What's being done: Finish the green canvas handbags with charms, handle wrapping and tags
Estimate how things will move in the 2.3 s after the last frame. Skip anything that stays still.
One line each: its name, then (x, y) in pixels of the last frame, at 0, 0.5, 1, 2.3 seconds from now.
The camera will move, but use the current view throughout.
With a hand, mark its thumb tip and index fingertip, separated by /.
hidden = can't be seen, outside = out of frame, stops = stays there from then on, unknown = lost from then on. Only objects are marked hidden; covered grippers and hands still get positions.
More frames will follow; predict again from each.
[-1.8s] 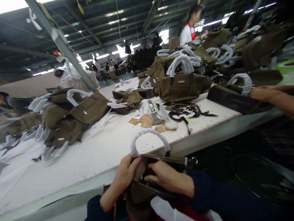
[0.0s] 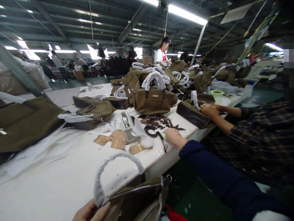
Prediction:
green canvas handbag: hidden (132, 210) outside outside
right hand: (163, 137)/(165, 134) (167, 137)/(170, 139) outside outside

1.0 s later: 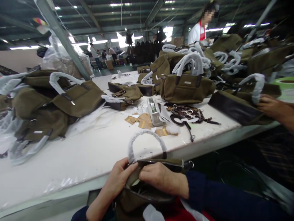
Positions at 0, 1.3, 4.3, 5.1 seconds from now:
green canvas handbag: (151, 192) (151, 196) (166, 171) (157, 180)
left hand: (139, 163)/(142, 161) (137, 164)/(139, 159) (150, 167)/(151, 166) (152, 169)/(156, 172)
right hand: (142, 180)/(144, 184) (146, 183)/(143, 185) (186, 143)/(187, 149) (151, 156)/(150, 157)

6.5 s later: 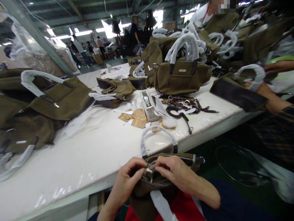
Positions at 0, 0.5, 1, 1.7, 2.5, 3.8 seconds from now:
left hand: (145, 170)/(148, 168) (150, 171)/(153, 172) (154, 178)/(152, 179) (145, 171)/(146, 168) (146, 171)/(147, 165) (143, 175)/(145, 178)
right hand: (157, 169)/(158, 172) (158, 169)/(160, 173) (157, 169)/(159, 173) (160, 176)/(161, 181) (155, 177)/(157, 181) (148, 175)/(149, 180)

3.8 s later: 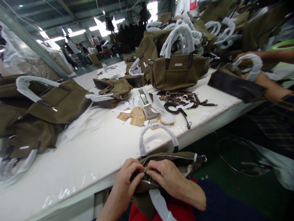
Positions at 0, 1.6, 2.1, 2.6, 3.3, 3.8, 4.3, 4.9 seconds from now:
green canvas handbag: (158, 185) hidden hidden (174, 148) (165, 167) (162, 167) (158, 161) (150, 155)
coiled black strap with clasps: (174, 109) (174, 109) (174, 109) (185, 105) (108, 168) (121, 154) (128, 154) (120, 153)
left hand: (143, 173)/(145, 175) (146, 109)/(146, 112) (161, 94)/(163, 95) (183, 101)/(180, 103) (112, 148)/(115, 151) (129, 136)/(129, 132) (138, 133)/(139, 133) (141, 140)/(145, 139)

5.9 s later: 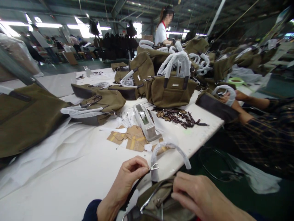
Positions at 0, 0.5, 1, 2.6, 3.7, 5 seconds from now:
green canvas handbag: (163, 203) (166, 207) (163, 207) (160, 210) outside outside
coiled black strap with clasps: (133, 192) (132, 201) (123, 205) (118, 208) outside hidden
left hand: (150, 169)/(148, 172) (154, 174)/(152, 177) (153, 174)/(154, 175) (149, 171)/(149, 170) outside unknown
right hand: (172, 194)/(179, 200) (157, 175)/(159, 177) (155, 174)/(156, 169) (152, 175)/(152, 173) outside unknown

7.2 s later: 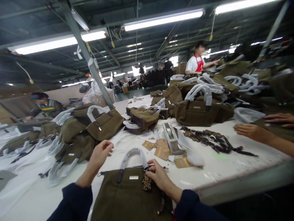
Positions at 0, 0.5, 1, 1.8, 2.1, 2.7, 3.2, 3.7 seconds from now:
green canvas handbag: (132, 196) (132, 204) (133, 204) (132, 200) (131, 200) (131, 200) (133, 201) (132, 188)
left hand: (119, 147)/(117, 150) (149, 174)/(148, 179) (146, 174)/(146, 177) (145, 177)/(146, 171) (146, 178)/(147, 174) (145, 177)/(144, 176) (148, 181)/(148, 185) (152, 179)/(147, 185)
right hand: (146, 173)/(148, 165) (149, 174)/(151, 171) (153, 176)/(152, 176) (149, 163)/(147, 166) (143, 170)/(145, 173) (146, 166)/(150, 169) (146, 163)/(146, 166) (173, 166)/(171, 162)

